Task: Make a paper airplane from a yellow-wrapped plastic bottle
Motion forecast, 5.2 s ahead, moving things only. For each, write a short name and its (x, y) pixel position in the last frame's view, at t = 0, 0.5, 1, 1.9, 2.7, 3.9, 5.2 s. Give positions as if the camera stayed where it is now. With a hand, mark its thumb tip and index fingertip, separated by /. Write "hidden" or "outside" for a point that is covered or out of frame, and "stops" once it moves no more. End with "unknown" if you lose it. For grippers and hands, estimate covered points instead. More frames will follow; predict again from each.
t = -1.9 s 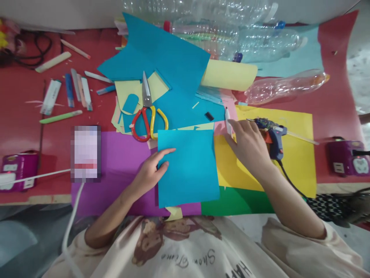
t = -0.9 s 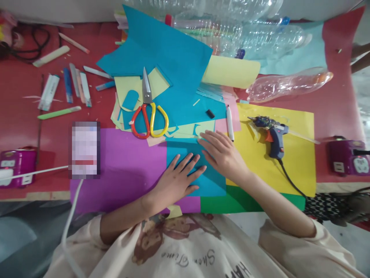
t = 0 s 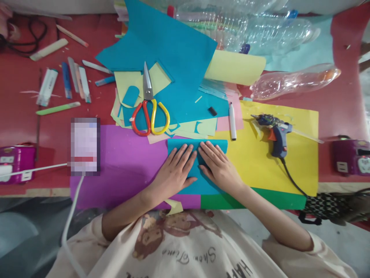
left hand: (196, 177)/(196, 152) (197, 177)/(195, 151) (197, 177)/(195, 151) (196, 175)/(194, 150) (197, 172)/(195, 148) (179, 157)/(176, 145) (177, 154)/(174, 139)
right hand: (201, 164)/(194, 148) (201, 165)/(194, 148) (200, 169)/(196, 149) (201, 170)/(199, 151) (201, 162)/(198, 149) (220, 153)/(220, 141) (219, 143)/(222, 146)

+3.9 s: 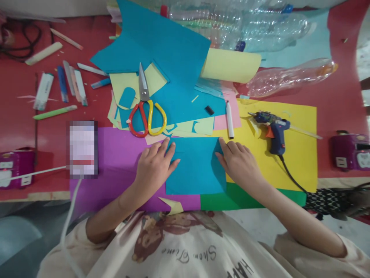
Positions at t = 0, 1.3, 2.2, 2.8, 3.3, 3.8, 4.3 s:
square blue paper sheet: (195, 164) (196, 165) (148, 171) (159, 150) (168, 109) (166, 92) (181, 84)
scissors with red and yellow handles: (145, 99) hidden (144, 99) (199, 86) (259, 136) (229, 145) (219, 147)
left hand: (177, 157)/(174, 145) (176, 154)/(172, 140) (120, 156)/(124, 155) (131, 149)/(130, 155) (153, 114)/(152, 103) (151, 107)/(143, 97) (161, 114)/(162, 108)
right hand: (218, 152)/(218, 140) (217, 142)/(220, 145) (145, 111)/(142, 102) (198, 104)/(190, 100) (280, 148)/(242, 139) (239, 150)/(213, 152) (224, 148)/(210, 153)

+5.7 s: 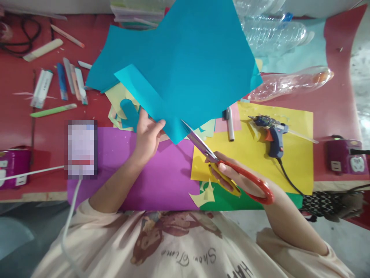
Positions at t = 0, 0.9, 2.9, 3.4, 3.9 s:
square blue paper sheet: (194, 69) (181, 76) (187, 87) (189, 89) (202, 95)
left hand: (168, 119)/(161, 97) (167, 119)/(160, 97) (175, 129)/(172, 110) (167, 121)/(168, 114) (172, 126)/(172, 117)

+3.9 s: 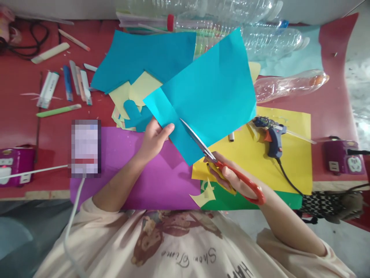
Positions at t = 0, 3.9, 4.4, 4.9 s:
square blue paper sheet: (203, 97) (188, 119) (190, 118) (193, 118)
scissors with red and yellow handles: (212, 158) (203, 159) (201, 159) (199, 158)
left hand: (174, 125)/(174, 117) (167, 119)/(156, 131) unknown
right hand: (219, 167)/(201, 164) (207, 176)/(201, 170) (207, 171)/(200, 170) (204, 172)/(202, 170)

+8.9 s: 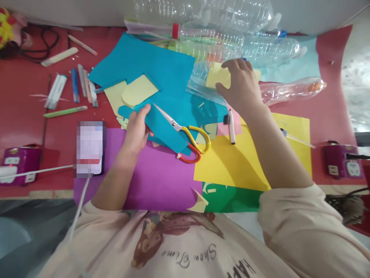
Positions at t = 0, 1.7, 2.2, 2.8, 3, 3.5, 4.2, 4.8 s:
blue paper strip: (166, 130) (174, 123) (190, 135) (185, 143) (185, 143) (180, 147) (178, 151) (178, 152)
yellow-wrapped plastic bottle: (224, 76) (225, 146) (227, 150) (222, 154) (223, 154) (220, 154) stops
left hand: (151, 102)/(147, 111) (172, 124)/(174, 124) (184, 134)/(180, 138) (187, 149)/(189, 132) (188, 152)/(189, 131) (190, 157)/(190, 138) (194, 159)/(193, 139) (194, 160)/(194, 139)
right hand: (214, 79)/(216, 72) (215, 157)/(220, 135) (219, 159)/(220, 137) (215, 166)/(215, 141) (216, 164)/(216, 142) (214, 164)/(214, 142) (194, 164)/(202, 132) (200, 156)/(202, 131)

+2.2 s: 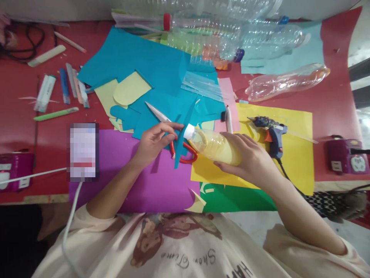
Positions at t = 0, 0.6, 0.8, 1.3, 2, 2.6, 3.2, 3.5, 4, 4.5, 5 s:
blue paper strip: (184, 135) (180, 143) (180, 143) (175, 147) (172, 152) (173, 152) (173, 153) (173, 154) (173, 154) (185, 147) (184, 145)
yellow-wrapped plastic bottle: (224, 149) (219, 153) (220, 153) (217, 153) (216, 151) (216, 152) (216, 152) (216, 152) (216, 152) (222, 149) (221, 151)
left hand: (177, 135)/(174, 139) (182, 150)/(184, 131) (183, 153)/(184, 131) (185, 158)/(185, 138) (189, 160)/(188, 138) (190, 160)/(189, 138) (190, 160)/(188, 139) (190, 162)/(189, 140) (190, 163)/(189, 140) (180, 151)/(177, 133) (177, 144)/(176, 140)
right hand: (215, 159)/(216, 136) (211, 166)/(211, 140) (212, 164)/(213, 141) (211, 164)/(210, 141) (190, 165)/(198, 131) (196, 156)/(197, 130) (196, 155)/(196, 138) (196, 155)/(197, 139) (197, 154)/(193, 134) (200, 151)/(203, 132) (198, 152)/(203, 134)

